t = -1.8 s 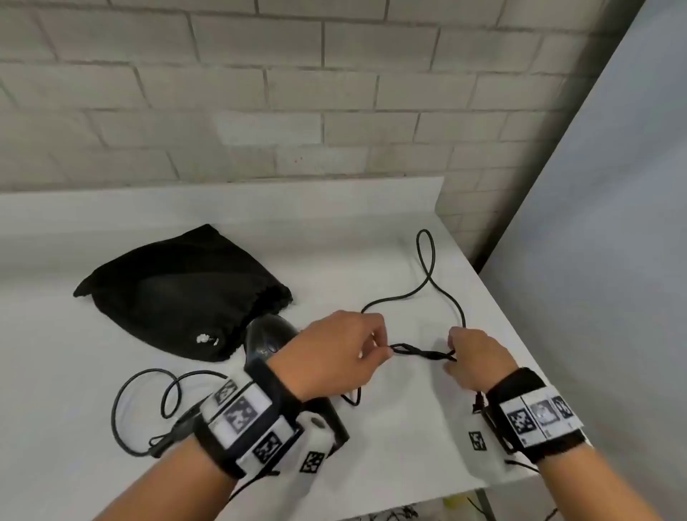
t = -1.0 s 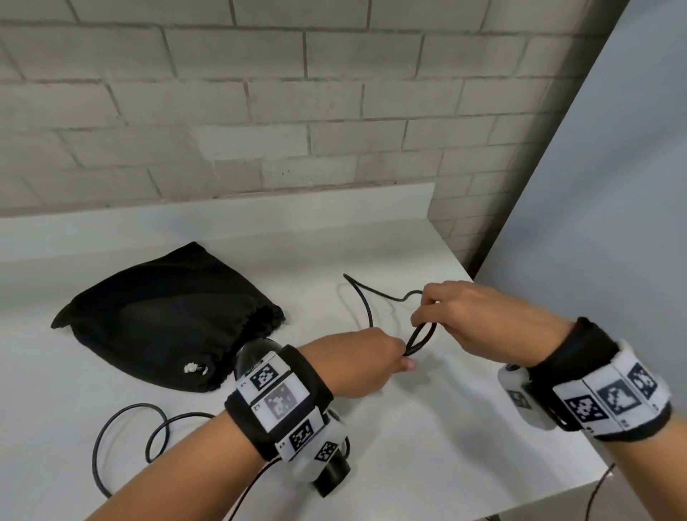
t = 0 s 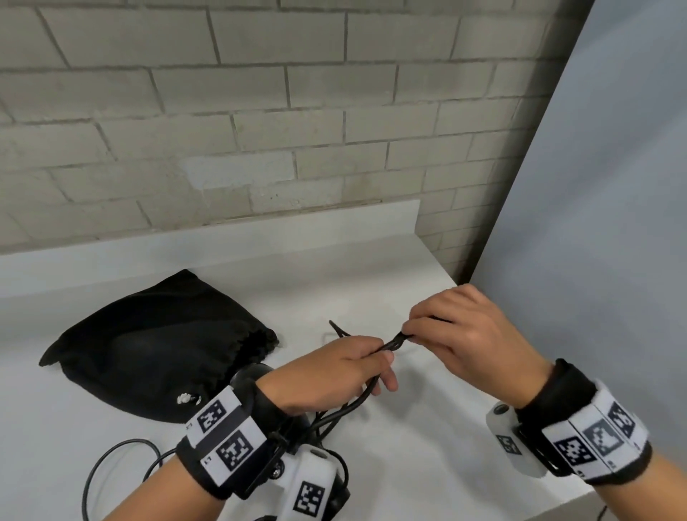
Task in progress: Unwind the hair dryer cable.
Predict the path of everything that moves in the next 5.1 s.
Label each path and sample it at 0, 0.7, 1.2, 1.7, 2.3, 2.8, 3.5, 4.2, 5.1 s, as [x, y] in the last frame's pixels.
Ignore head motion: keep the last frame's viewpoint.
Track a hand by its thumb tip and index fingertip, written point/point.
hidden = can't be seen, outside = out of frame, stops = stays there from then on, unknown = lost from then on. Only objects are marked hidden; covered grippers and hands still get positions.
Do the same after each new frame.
black power cord with plug: [393, 344] [382, 334] [394, 352] [358, 366] [389, 335] [383, 357] [353, 352] [309, 342] [256, 328]
left hand: [397, 354]/[395, 381] [334, 392]/[344, 350] [368, 362]/[338, 385] [355, 305]/[343, 335] [371, 256]/[399, 303] [351, 424]/[324, 408] [323, 301]/[265, 329] [288, 398]/[284, 337] outside
right hand: [413, 331]/[409, 330] [428, 316]/[425, 313] [446, 329]/[443, 330] [460, 375]/[455, 357] [367, 352]/[357, 367] [453, 277]/[441, 284] [395, 360]/[430, 403] [347, 358]/[330, 374] [454, 480]/[424, 456]

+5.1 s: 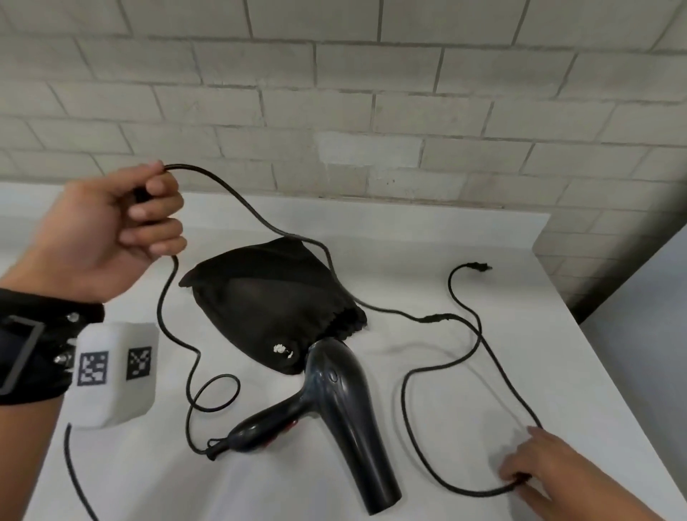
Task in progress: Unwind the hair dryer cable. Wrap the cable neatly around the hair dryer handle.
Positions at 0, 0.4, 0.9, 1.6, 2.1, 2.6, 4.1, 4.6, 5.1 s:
black hair dryer: [336, 403] [336, 403] [336, 403] [361, 399] [374, 383] [355, 400] [366, 408] [369, 402] [358, 386]
black power cord with plug: [370, 307] [384, 321] [426, 306] [428, 268] [441, 240] [453, 293] [425, 270] [420, 291] [392, 341]
left hand: [161, 159]/[143, 187] [363, 223]/[343, 268] [346, 371]/[301, 392] [401, 212]/[365, 260] [354, 285]/[333, 310] [384, 251]/[394, 280] [383, 248]/[432, 280] [384, 250]/[419, 279] [329, 240]/[365, 221]
right hand: outside/[506, 495] [404, 339]/[442, 269] [515, 266]/[496, 279] [379, 275]/[372, 238] [557, 172]/[534, 199] [497, 254]/[476, 255] [457, 265]/[448, 271] [431, 264]/[407, 275] [409, 388]/[404, 389]

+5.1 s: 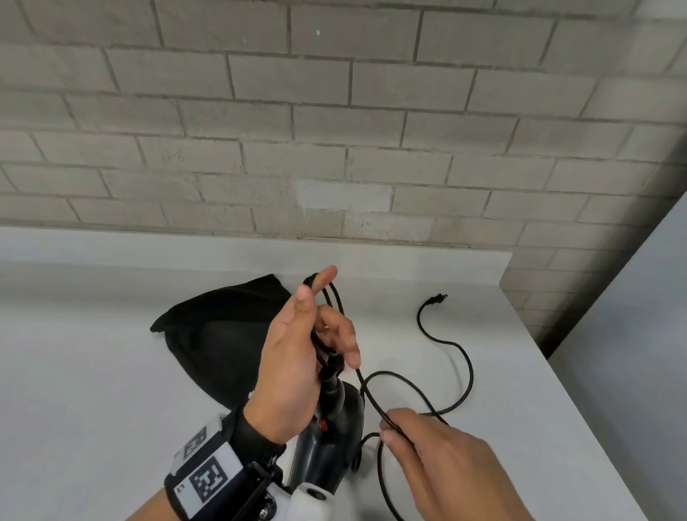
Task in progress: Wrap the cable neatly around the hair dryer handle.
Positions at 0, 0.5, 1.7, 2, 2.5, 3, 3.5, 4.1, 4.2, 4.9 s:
black hair dryer: [327, 438] [335, 453] [333, 468] [336, 467] [332, 442] [326, 435] [331, 443] [341, 469] stops
black power cord with plug: [365, 387] [376, 406] [403, 385] [397, 365] [372, 349] [351, 365] [373, 329] [380, 395] [384, 398] [410, 377]
left hand: [302, 289]/[337, 269] [358, 320]/[384, 296] [371, 318]/[397, 369] [359, 319]/[389, 364] [311, 300]/[340, 317] [269, 292]/[296, 300] [303, 304]/[330, 314] [370, 330]/[374, 354] [377, 335]/[380, 360] [387, 334]/[394, 375]
right hand: [383, 434]/[378, 435] [411, 418]/[394, 408] [406, 332]/[397, 355] [416, 329]/[416, 360] [379, 410]/[374, 408] [398, 433]/[397, 470] [425, 407]/[438, 454] [403, 457]/[437, 468] [407, 432]/[425, 441] [406, 331]/[398, 328]

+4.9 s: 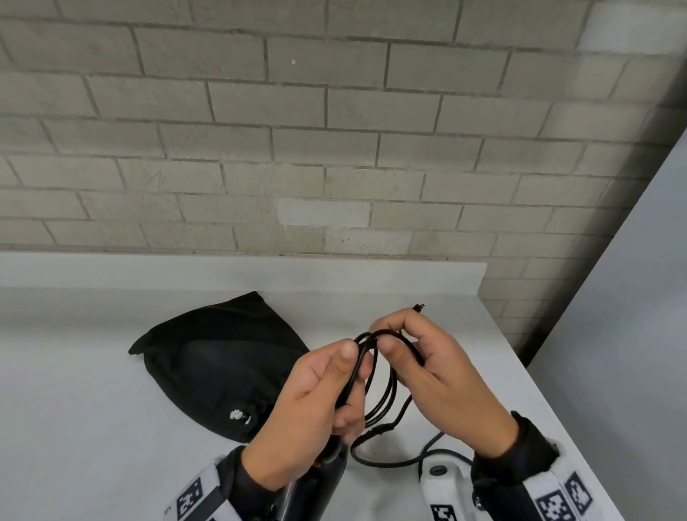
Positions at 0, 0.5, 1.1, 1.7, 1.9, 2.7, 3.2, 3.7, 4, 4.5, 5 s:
black hair dryer: [318, 481] [310, 475] [309, 466] [329, 474] [327, 476] [318, 486] [315, 493] [319, 496] [314, 506] [320, 500] [326, 493]
black power cord with plug: [382, 385] [380, 384] [376, 384] [384, 402] [401, 415] [375, 401] [368, 390] [372, 395] [378, 402] [393, 378] [398, 384]
left hand: [358, 343]/[367, 384] [359, 351]/[359, 388] [353, 355]/[352, 391] [365, 380]/[349, 411] [385, 399]/[375, 414] [355, 373]/[374, 354] [348, 357]/[355, 373] [346, 357]/[355, 367] [359, 367]/[361, 373] [383, 368]/[377, 368] [369, 355]/[369, 362]
right hand: [377, 340]/[371, 339] [386, 359]/[374, 366] [393, 355]/[401, 390] [403, 350]/[404, 338] [382, 341]/[376, 338] [373, 409]/[365, 357] [356, 415]/[366, 381] [393, 362]/[384, 401] [399, 369]/[412, 407] [394, 389]/[409, 380] [493, 398]/[425, 350]

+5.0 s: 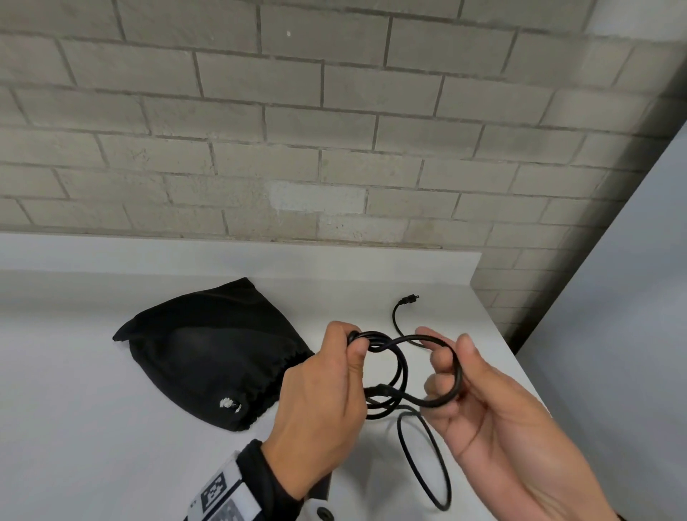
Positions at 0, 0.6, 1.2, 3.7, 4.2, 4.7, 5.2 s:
black hair dryer: [321, 487] [320, 486] [310, 444] [295, 410] [309, 417] [297, 406] [304, 420]
black power cord with plug: [397, 376] [408, 370] [353, 355] [336, 327] [357, 332] [340, 327] [357, 333]
left hand: [367, 346]/[366, 352] [371, 348]/[371, 355] [321, 318]/[325, 332] [307, 286]/[309, 299] [341, 300]/[337, 306] [314, 292]/[314, 299] [341, 304]/[337, 309]
right hand: [502, 394]/[426, 341] [377, 414]/[375, 390] [530, 478]/[488, 436] unknown

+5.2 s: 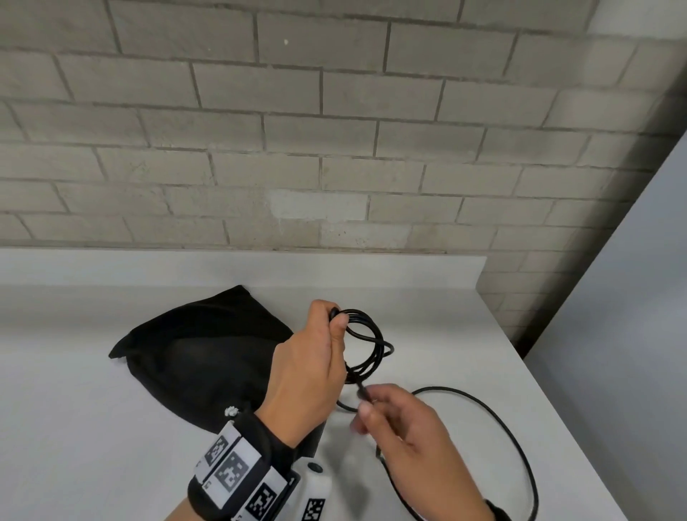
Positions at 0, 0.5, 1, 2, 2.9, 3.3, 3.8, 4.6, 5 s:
black hair dryer: [311, 443] [302, 427] [307, 443] hidden hidden hidden hidden hidden hidden
black power cord with plug: [364, 349] [343, 343] [360, 353] [376, 369] [367, 352] [364, 340] [374, 354] [382, 364] [382, 363]
left hand: [346, 320]/[343, 323] [316, 309]/[318, 316] [339, 320]/[338, 323] [353, 336]/[353, 347] [351, 328]/[352, 331] [346, 321]/[343, 329] [347, 323]/[353, 317] [358, 328]/[358, 336] [348, 319]/[351, 330]
right hand: [358, 405]/[351, 403] [423, 476]/[414, 485] [390, 361]/[385, 365] [373, 321]/[373, 321] [358, 364]/[377, 339] [357, 358]/[357, 361] [405, 334]/[395, 369] [361, 406]/[357, 385] [447, 422]/[427, 390]

